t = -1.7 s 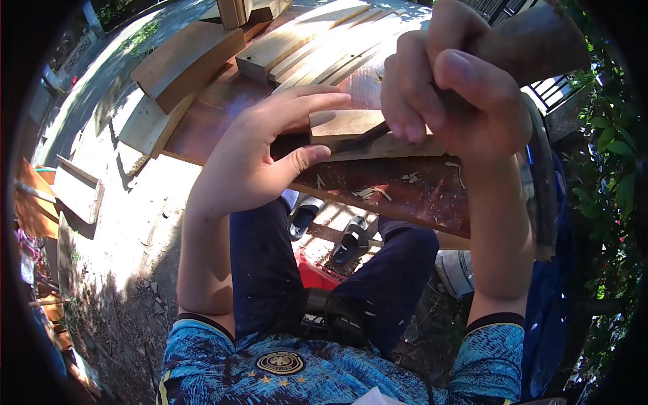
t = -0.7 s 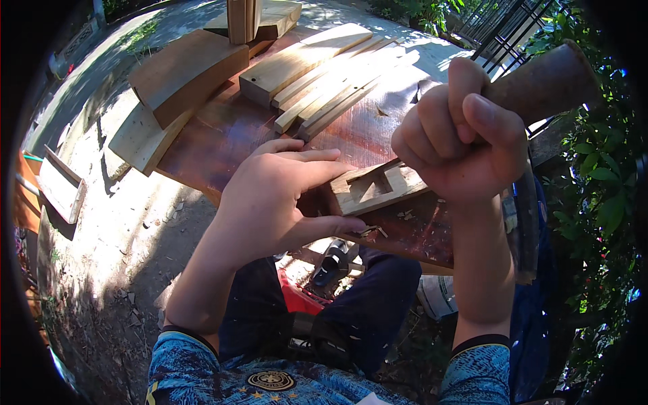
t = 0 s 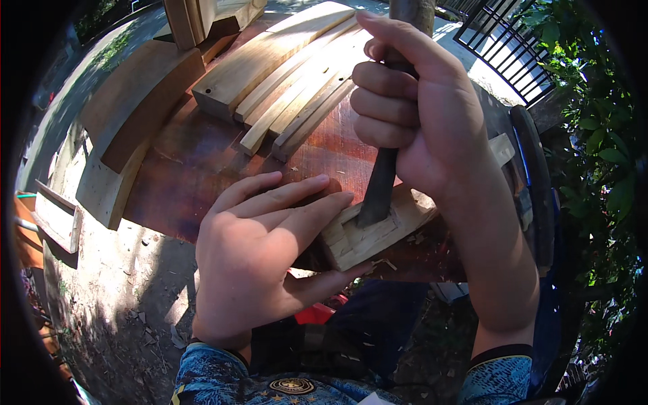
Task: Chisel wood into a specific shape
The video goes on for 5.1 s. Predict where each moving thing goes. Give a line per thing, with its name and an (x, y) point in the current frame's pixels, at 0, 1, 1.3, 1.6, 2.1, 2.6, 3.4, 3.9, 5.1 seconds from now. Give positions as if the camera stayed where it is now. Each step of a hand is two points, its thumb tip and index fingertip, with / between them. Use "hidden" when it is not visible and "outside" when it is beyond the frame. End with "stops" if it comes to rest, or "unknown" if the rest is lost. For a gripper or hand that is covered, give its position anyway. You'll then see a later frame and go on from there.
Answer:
wood-handled chisel: (397, 76) (461, 113) (467, 128) (476, 132) (500, 133) (503, 199) (544, 185) (516, 273) (497, 274)
wooden piece with square mortises: (413, 202) (379, 158) (380, 160) (379, 165) (374, 166) (367, 164) (364, 159) (361, 159) (388, 164)
left hand: (351, 267)/(341, 199) (372, 241)/(311, 228) (378, 243)/(312, 233) (376, 241)/(317, 224) (380, 235)/(312, 225) (374, 233)/(309, 228) (371, 242)/(314, 231) (368, 242)/(313, 232) (365, 263)/(307, 235)
right hand: (375, 11)/(392, 51) (543, 42)/(490, 44) (558, 45)/(508, 51) (579, 58)/(519, 54) (527, 56)/(509, 30) (521, 98)/(558, 74) unknown

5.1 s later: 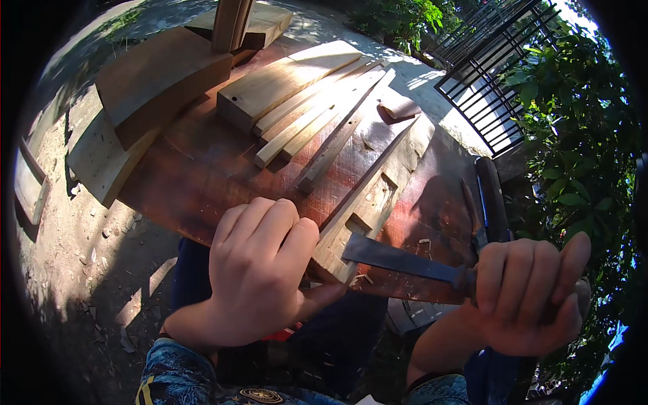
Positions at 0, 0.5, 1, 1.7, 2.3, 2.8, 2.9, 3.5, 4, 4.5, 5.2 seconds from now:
wood-handled chisel: (461, 279) (437, 293) (410, 310) (467, 249) (468, 268) (450, 282) (447, 280) (431, 278) (420, 263) (414, 266) (418, 269)
wooden piece with square mortises: (377, 194) (376, 192) (381, 189) (381, 192) (377, 188) (375, 190) (375, 190) (378, 183) (381, 184) (379, 183) (384, 178)
left hand: (347, 275)/(301, 245) (340, 276)/(310, 250) (347, 271)/(307, 247) (347, 271)/(312, 243) (346, 280)/(319, 246) (344, 276)/(316, 241) (343, 277)/(316, 242) (348, 277)/(322, 233) (362, 267)/(323, 214) (341, 245)/(313, 217) (332, 240)/(317, 212)
right hand: (575, 306)/(561, 288) (518, 324)/(513, 317) (473, 381)/(465, 370) (599, 224)/(583, 232) (576, 288)/(567, 284) (534, 323)/(530, 316) (532, 323)/(525, 314) (496, 316)/(486, 317) (482, 305)/(466, 301) (480, 295)/(460, 293) (472, 288)/(462, 287)

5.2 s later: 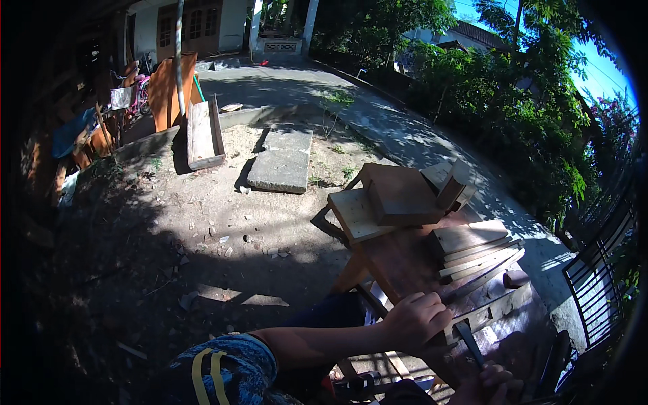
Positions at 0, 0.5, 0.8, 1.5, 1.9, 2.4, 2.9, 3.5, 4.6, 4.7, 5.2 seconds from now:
wood-handled chisel: (482, 366) (479, 363) (478, 362) (481, 365) (480, 370) (495, 360) (499, 347) (488, 366) (471, 363) (472, 362) (487, 358)
left hand: (442, 339)/(444, 318) (443, 341)/(444, 316) (443, 339)/(444, 318) (446, 346)/(443, 322) (445, 351)/(445, 321) (436, 335)/(436, 324) (452, 352)/(432, 326) (445, 357)/(428, 326) (440, 334)/(439, 323) stops
right hand: (507, 389)/(501, 389) (504, 403)/(494, 390) (501, 404)/(497, 387) outside/(501, 387) (496, 382)/(486, 386) (538, 379)/(523, 380) (549, 347)/(539, 344) (533, 383)/(523, 384) (494, 400)/(477, 394) (495, 400)/(478, 394) (535, 364)/(520, 369)

